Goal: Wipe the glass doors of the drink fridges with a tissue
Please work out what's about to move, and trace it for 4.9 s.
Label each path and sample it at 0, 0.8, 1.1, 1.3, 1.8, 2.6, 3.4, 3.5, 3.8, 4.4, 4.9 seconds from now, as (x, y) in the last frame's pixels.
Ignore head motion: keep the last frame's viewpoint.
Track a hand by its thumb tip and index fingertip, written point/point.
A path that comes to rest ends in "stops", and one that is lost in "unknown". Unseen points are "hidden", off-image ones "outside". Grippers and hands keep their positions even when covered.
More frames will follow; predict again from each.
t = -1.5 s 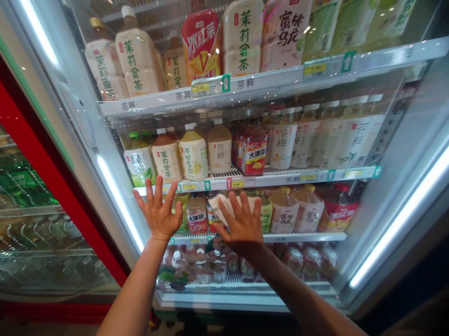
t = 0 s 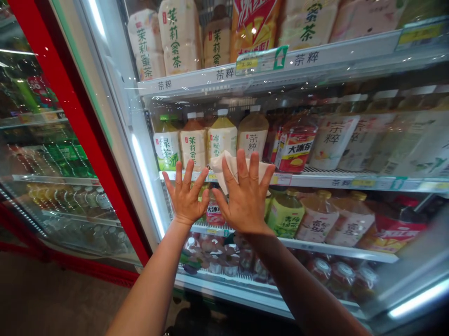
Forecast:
white tissue: (239, 174) (274, 204) (324, 211) (383, 175) outside hidden (403, 204) (363, 244) (381, 198) (269, 217) (274, 176)
left hand: (206, 187)/(206, 166) (204, 186)/(206, 166) (211, 190)/(219, 170) (279, 185)/(313, 159) (376, 165)/outside (354, 186)/(419, 153) (339, 200)/(398, 178) (338, 200)/(399, 178) (314, 208)/(360, 189) (234, 204)/(246, 186) (246, 191)/(257, 166)
right hand: (213, 195)/(224, 167) (250, 213)/(265, 192) (289, 212)/(314, 191) (332, 190)/(389, 160) (371, 177)/outside unknown

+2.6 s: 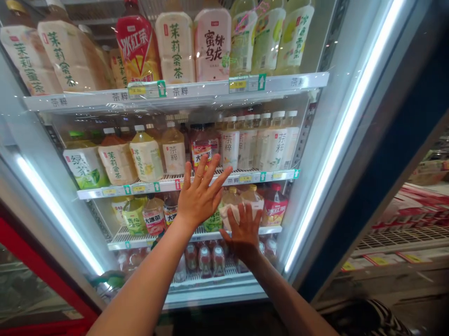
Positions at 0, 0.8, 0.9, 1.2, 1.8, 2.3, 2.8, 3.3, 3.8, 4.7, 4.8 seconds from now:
white tissue: hidden (249, 196) (237, 229) (237, 194) (177, 222) (166, 188) (159, 154) (133, 172) (107, 203) (193, 145) (238, 67)
left hand: (221, 188)/(232, 165) (218, 199)/(230, 181) (218, 200)/(229, 181) (205, 208)/(216, 191) (145, 217)/(140, 201) (149, 203)/(144, 183) (140, 193)/(135, 167) (107, 196)/(101, 169) (84, 203)/(64, 183) (161, 142)/(164, 104) (179, 136)/(190, 96)

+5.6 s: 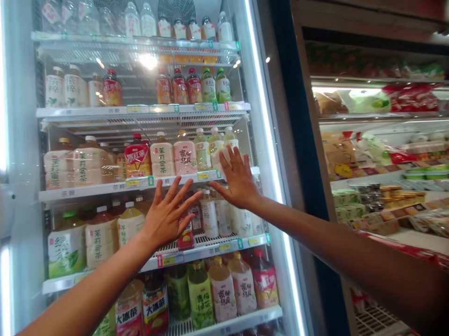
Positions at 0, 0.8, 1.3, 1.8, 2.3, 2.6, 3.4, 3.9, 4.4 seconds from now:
white tissue: (230, 162) (123, 171) (93, 211) (115, 222) (116, 221) (114, 237) (110, 227) (96, 245) (83, 250)
left hand: (193, 216)/(202, 192) (77, 229)/(72, 204) (96, 216)/(78, 184) (138, 236)/(139, 211) (142, 229)/(137, 201) (148, 245)/(140, 216) (143, 251)/(126, 220) (130, 267)/(111, 236) (120, 263)/(101, 232)
right hand: (210, 196)/(220, 163) (104, 217)/(99, 177) (108, 243)/(92, 209) (162, 230)/(146, 199) (160, 232)/(147, 199) (153, 231)/(152, 196) (152, 231)/(156, 199) (148, 242)/(153, 210) (149, 243)/(153, 211)

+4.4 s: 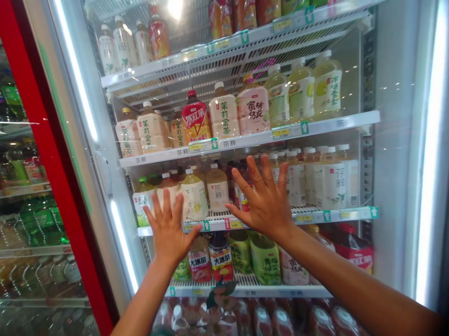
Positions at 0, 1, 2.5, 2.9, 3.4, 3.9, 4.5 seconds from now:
white tissue: (168, 205) (199, 228) (182, 219) (187, 212) (196, 210) (188, 196) (171, 178)
left hand: (200, 219)/(180, 190) (226, 243)/(220, 215) (206, 228)/(197, 201) (210, 227)/(203, 196) (222, 221)/(213, 190) (212, 213)/(203, 183) (195, 197)/(184, 171)

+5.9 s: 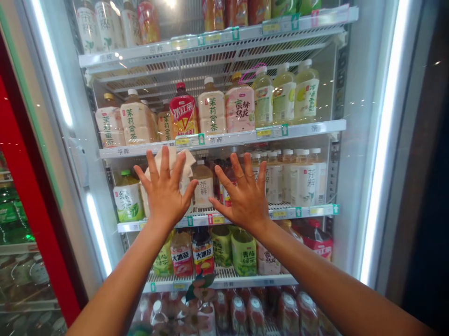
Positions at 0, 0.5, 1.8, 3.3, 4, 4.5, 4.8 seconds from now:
white tissue: (170, 168) (169, 171) (164, 205) (246, 195) (237, 225) (217, 191) (218, 191)
left hand: (194, 189)/(184, 161) (195, 191)/(185, 163) (189, 218)/(184, 190) (260, 224)/(273, 194) (230, 228)/(255, 221) (198, 195)/(183, 156) (160, 213)/(165, 188)

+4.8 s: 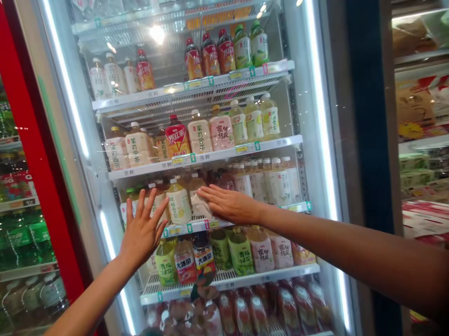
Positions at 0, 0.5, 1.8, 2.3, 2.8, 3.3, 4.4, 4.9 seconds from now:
white tissue: (210, 199) (189, 170) (265, 187) (252, 137) (194, 128) (177, 164) (204, 125) (221, 130)
left hand: (165, 221)/(169, 199) (165, 223)/(169, 200) (237, 204)/(243, 181) (208, 185)/(213, 161) (171, 154)/(163, 131) (169, 174)/(162, 153) (168, 181)/(161, 161) (168, 181)/(163, 161)
right hand: (215, 214)/(206, 208) (194, 196)/(178, 175) (259, 209)/(258, 177) (236, 174)/(239, 138) (179, 160)/(180, 123) (168, 176)/(165, 149) (188, 158)/(193, 125) (206, 158)/(210, 125)

